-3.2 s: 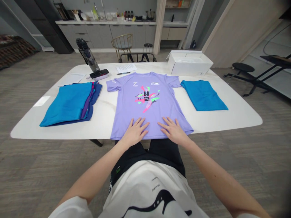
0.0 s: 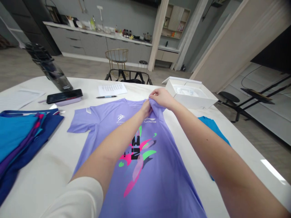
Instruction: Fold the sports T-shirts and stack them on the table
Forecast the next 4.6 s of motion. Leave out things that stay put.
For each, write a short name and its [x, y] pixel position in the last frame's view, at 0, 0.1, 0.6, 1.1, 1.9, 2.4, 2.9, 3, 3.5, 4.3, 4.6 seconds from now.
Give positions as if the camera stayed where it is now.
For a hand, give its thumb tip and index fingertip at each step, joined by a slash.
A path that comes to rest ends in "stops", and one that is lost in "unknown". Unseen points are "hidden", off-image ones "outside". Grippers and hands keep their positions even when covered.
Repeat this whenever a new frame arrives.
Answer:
lavender sports T-shirt: [139, 154] [136, 155] [134, 155] [133, 155] [131, 165] [133, 158] [132, 154] [132, 154] [130, 157] [130, 175] [127, 177]
left hand: [153, 97]/[156, 100] [142, 97]/[148, 101] [135, 115]/[136, 110] [125, 113]/[128, 112] [128, 122]/[128, 124] [124, 114]/[121, 113] [125, 106]/[124, 106] [124, 103]/[123, 103] [131, 119]/[134, 115] [138, 140]/[143, 139] [150, 156]/[154, 154]
right hand: [150, 96]/[150, 98] [146, 96]/[144, 96] [148, 106]/[147, 106] [143, 106]/[144, 103] [133, 135]/[136, 133] [146, 109]/[143, 107] [146, 98]/[146, 98] [146, 97]/[146, 98] [142, 111]/[142, 110] [153, 159]/[152, 153] [161, 172]/[159, 167]

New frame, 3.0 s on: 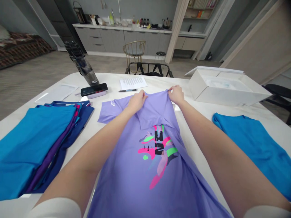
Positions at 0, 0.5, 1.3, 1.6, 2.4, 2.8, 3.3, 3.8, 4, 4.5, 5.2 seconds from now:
lavender sports T-shirt: [156, 150] [154, 150] [154, 158] [152, 159] [151, 189] [146, 179] [143, 184] [146, 195] [146, 194] [150, 193] [144, 178]
left hand: [147, 97]/[145, 97] [154, 114]/[157, 110] [162, 137]/[167, 136] [175, 154]/[179, 153] [167, 174]/[174, 176] [159, 202]/[165, 200] outside outside outside outside outside
right hand: [169, 91]/[169, 92] [165, 106]/[164, 105] [178, 159]/[177, 152] [189, 174]/[185, 168] outside outside outside outside outside outside [164, 214]/[169, 202]

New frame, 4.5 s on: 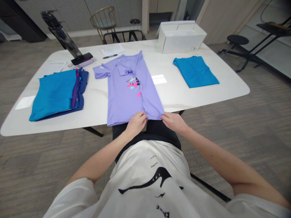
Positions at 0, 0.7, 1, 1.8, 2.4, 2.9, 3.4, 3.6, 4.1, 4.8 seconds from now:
lavender sports T-shirt: [133, 87] [131, 87] [130, 88] [134, 91] [134, 95] [131, 92] [135, 91] [136, 94] [135, 93] [136, 90]
left hand: [144, 119]/[148, 120] [145, 113]/[146, 112] [140, 107]/[142, 110] [128, 72]/[129, 71] [99, 67]/[100, 65] [96, 54]/[96, 57] [125, 52]/[125, 52] [122, 61]/[124, 58] [122, 53]/[122, 54] [129, 73]/[127, 73]
right hand: [164, 119]/[162, 120] [144, 99]/[147, 99] [140, 97]/[141, 98] [130, 69]/[130, 69] [111, 62]/[109, 62] [110, 60]/[109, 61] unknown

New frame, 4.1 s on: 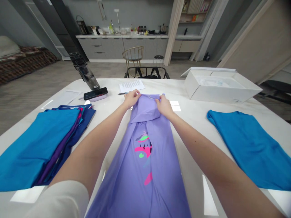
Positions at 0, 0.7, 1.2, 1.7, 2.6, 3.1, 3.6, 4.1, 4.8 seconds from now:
lavender sports T-shirt: [145, 151] [147, 152] [149, 155] [150, 165] [151, 178] [152, 182] [154, 183] stops
left hand: [140, 95]/[140, 96] [143, 126]/[140, 123] [136, 146]/[136, 139] [126, 177]/[127, 169] outside outside outside outside outside
right hand: [156, 100]/[158, 100] [149, 122]/[144, 118] [148, 130]/[144, 125] [147, 147]/[143, 145] [146, 204]/[143, 199] outside outside outside outside

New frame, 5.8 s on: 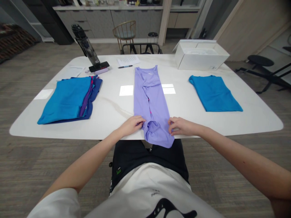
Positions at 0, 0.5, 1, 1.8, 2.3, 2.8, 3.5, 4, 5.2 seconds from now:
lavender sports T-shirt: [151, 100] [151, 97] [150, 93] [149, 89] [148, 83] stops
left hand: [142, 124]/[147, 124] [145, 109]/[146, 109] [141, 93]/[140, 93] [138, 78]/[138, 80] [139, 67]/[140, 71] [137, 64]/[137, 66] [147, 74]/[145, 71] [149, 77]/[149, 77] [148, 97]/[145, 91]
right hand: [171, 135]/[171, 134] [168, 110]/[170, 111] [158, 94]/[163, 96] [159, 79]/[160, 84] [159, 69]/[159, 75] [156, 64]/[156, 68] [148, 72]/[150, 70] [152, 76]/[153, 73] [155, 94]/[157, 89]

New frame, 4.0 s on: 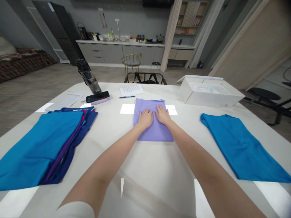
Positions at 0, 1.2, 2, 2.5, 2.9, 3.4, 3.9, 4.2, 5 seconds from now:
lavender sports T-shirt: [152, 120] [152, 120] [151, 122] [153, 151] stops
left hand: [152, 114]/[153, 112] [150, 143]/[147, 131] [139, 142]/[143, 137] [135, 181]/[138, 181] [162, 157]/[162, 148] [167, 154]/[165, 140] [161, 141]/[161, 134] [152, 133]/[153, 128] [155, 136]/[155, 132]
right hand: [155, 111]/[156, 106] [160, 140]/[162, 130] [164, 144]/[162, 140] [165, 190]/[166, 186] [175, 135]/[173, 131] [169, 125]/[166, 122] [167, 122]/[169, 120] [170, 125]/[168, 123] [169, 121]/[167, 117]

